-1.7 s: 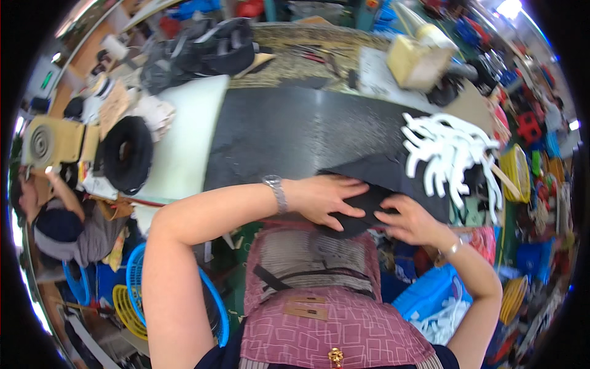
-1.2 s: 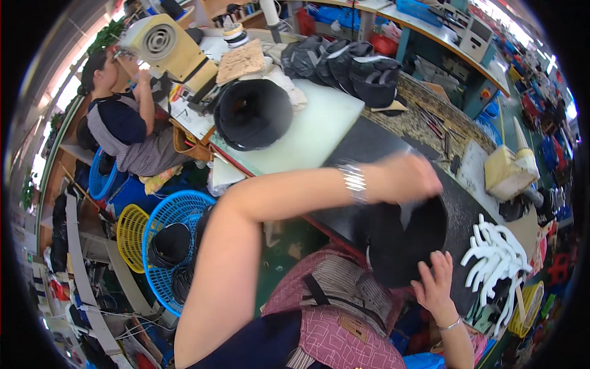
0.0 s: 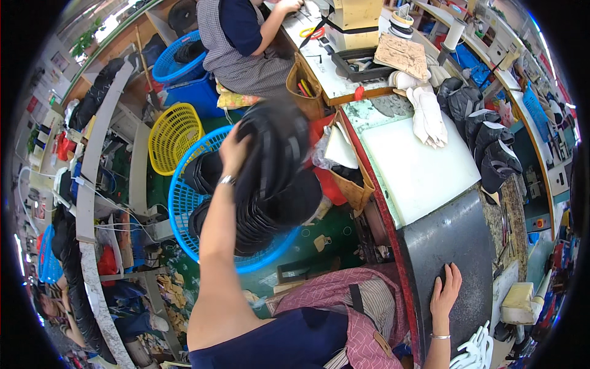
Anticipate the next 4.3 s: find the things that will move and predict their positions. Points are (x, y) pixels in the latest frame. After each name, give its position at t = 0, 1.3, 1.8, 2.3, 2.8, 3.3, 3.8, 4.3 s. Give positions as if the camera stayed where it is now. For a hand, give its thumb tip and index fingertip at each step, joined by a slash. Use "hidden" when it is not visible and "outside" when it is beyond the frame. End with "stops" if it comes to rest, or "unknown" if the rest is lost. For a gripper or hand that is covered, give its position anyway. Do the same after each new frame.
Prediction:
stack of black shoe uppers: (272, 152) (251, 171) stops
stack of gray and black shoe uppers: (481, 134) (492, 142) (479, 188) (479, 199) (484, 202) stops
black shoe upper with gray lining: hidden hidden (487, 253) (496, 291) (470, 304) (482, 311) (482, 311) (475, 306)
curved white foam strip: hidden hidden hidden hidden hidden hidden (488, 360) (436, 333)
pile of white foam strips: (474, 351) (474, 351) (474, 351) (474, 351) (472, 361) (473, 360) (475, 368) (473, 358)
left hand: (248, 138)/(241, 122) (485, 124)/(481, 112) (473, 203)/(485, 172) (482, 221)/(502, 214) (434, 311)/(456, 311) (462, 350)/(471, 346) (491, 362)/(494, 357) (449, 308)/(462, 310)
right hand: (440, 281)/(448, 267) (494, 168)/(515, 160) (499, 227)/(510, 207) (472, 299)/(477, 296) (470, 358)/(475, 359) (463, 362)/(466, 364) (462, 358)/(469, 358) (443, 345)/(448, 339)

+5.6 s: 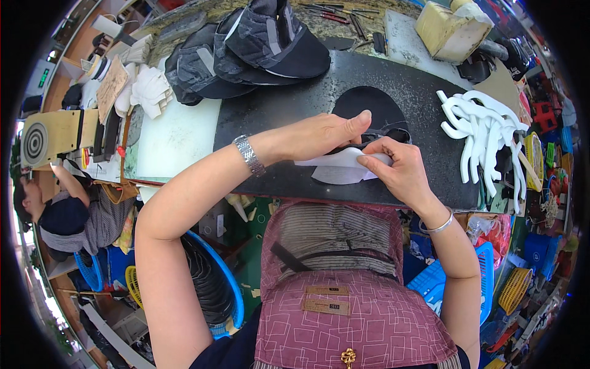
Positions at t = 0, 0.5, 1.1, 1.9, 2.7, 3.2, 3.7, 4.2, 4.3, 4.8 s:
black shoe upper with gray lining: (364, 131) (366, 132) (368, 131) (357, 121) (363, 148) (346, 137) (371, 134) (389, 152) (398, 142) (389, 126)
curved white foam strip: (343, 160) (373, 163) (373, 157) (378, 158) (372, 181) (348, 187) (374, 183) (386, 114) (390, 98) (353, 176)
left hand: (367, 118)/(350, 152) (357, 164)/(356, 142) (373, 166)/(367, 149) (372, 169)/(364, 157) (369, 139)/(366, 128) (318, 182)/(320, 170) (368, 182)/(369, 168) (400, 212)/(422, 202) (405, 188)/(425, 172) (336, 76)/(364, 87)
right hand: (362, 160)/(367, 155) (383, 172)/(393, 167) (386, 163)/(392, 162) (389, 163)/(394, 154) (387, 194)/(389, 164) (350, 201)/(357, 181) (378, 199)/(385, 190) (389, 136)/(398, 125) (397, 118)/(402, 86) (478, 134)/(486, 127)

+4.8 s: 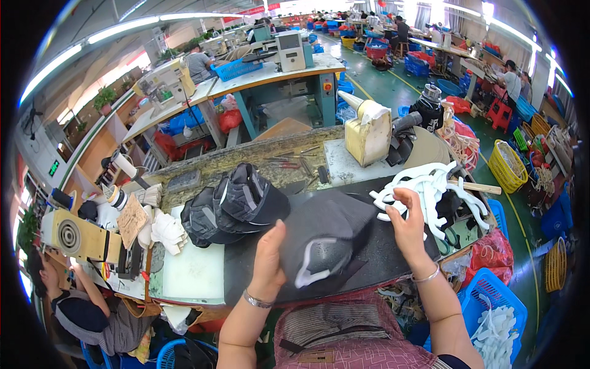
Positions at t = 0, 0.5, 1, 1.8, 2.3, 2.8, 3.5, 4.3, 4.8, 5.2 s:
black shoe upper with gray lining: (324, 238) (334, 240) (343, 244) (321, 253) (298, 246) (315, 254) (312, 271) (302, 263) (291, 258) (290, 267)
left hand: (281, 223)/(300, 223) (315, 234)/(328, 225) (326, 271)/(339, 243) (318, 282)/(322, 239) (333, 262)/(330, 244) (292, 281)/(319, 258) (294, 288)/(325, 274) (313, 283)/(310, 260) (308, 277)/(301, 253) (307, 282)/(303, 259)
right hand: (387, 211)/(392, 203) (367, 221)/(358, 220) (343, 213)/(352, 217) (305, 215)/(317, 221) (322, 252)/(319, 220) (340, 281)/(337, 268) (353, 309)/(342, 291) (331, 266)/(325, 245) (329, 277)/(327, 259) (325, 285)/(325, 278)

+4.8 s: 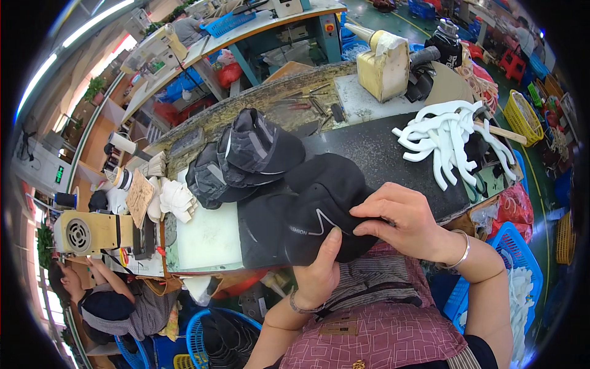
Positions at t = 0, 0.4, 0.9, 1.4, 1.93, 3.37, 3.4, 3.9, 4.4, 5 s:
black shoe upper with gray lining: (313, 212) (313, 223) (287, 213) (284, 197) (293, 203) (352, 209) (351, 206) (364, 190) (375, 193) (386, 191)
left hand: (336, 233)/(325, 204) (336, 240)/(329, 212) (335, 220)/(338, 198) (300, 220)/(310, 200) (323, 225)/(328, 203) (296, 183)/(299, 167) (299, 185)/(290, 167) (339, 194)/(332, 178) (348, 207)/(338, 189) (361, 205)/(361, 194)
right hand: (360, 233)/(358, 211) (356, 242)/(355, 233) (337, 217)/(339, 190) (339, 219)/(338, 199) (340, 214)/(341, 201) (386, 201)/(367, 189) (381, 203)/(364, 190) (391, 195)/(363, 190) (404, 192)/(372, 187) (413, 194)/(377, 190)

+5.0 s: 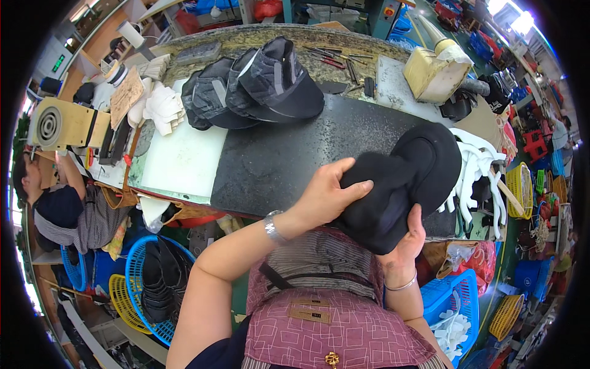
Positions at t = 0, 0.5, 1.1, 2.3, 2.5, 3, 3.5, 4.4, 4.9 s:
black shoe upper with gray lining: (398, 186) (386, 188) (391, 201) (385, 205) (378, 210) (392, 205) (375, 183) (367, 170) (362, 176)
left hand: (369, 189)/(371, 177) (373, 213)/(379, 196) (371, 232)/(379, 206) (364, 214)/(357, 201) (364, 211)/(357, 206) (357, 198)/(352, 193) (343, 146)/(352, 163) (354, 200)/(357, 192) (316, 220)/(320, 212)
right hand: (421, 202)/(389, 181) (403, 211)/(394, 187) (396, 213)/(394, 190) (387, 215)/(377, 196) (375, 216)/(375, 195) (364, 228)/(364, 206) (368, 225)/(376, 196) (366, 206)/(371, 201) (382, 222)/(375, 207)

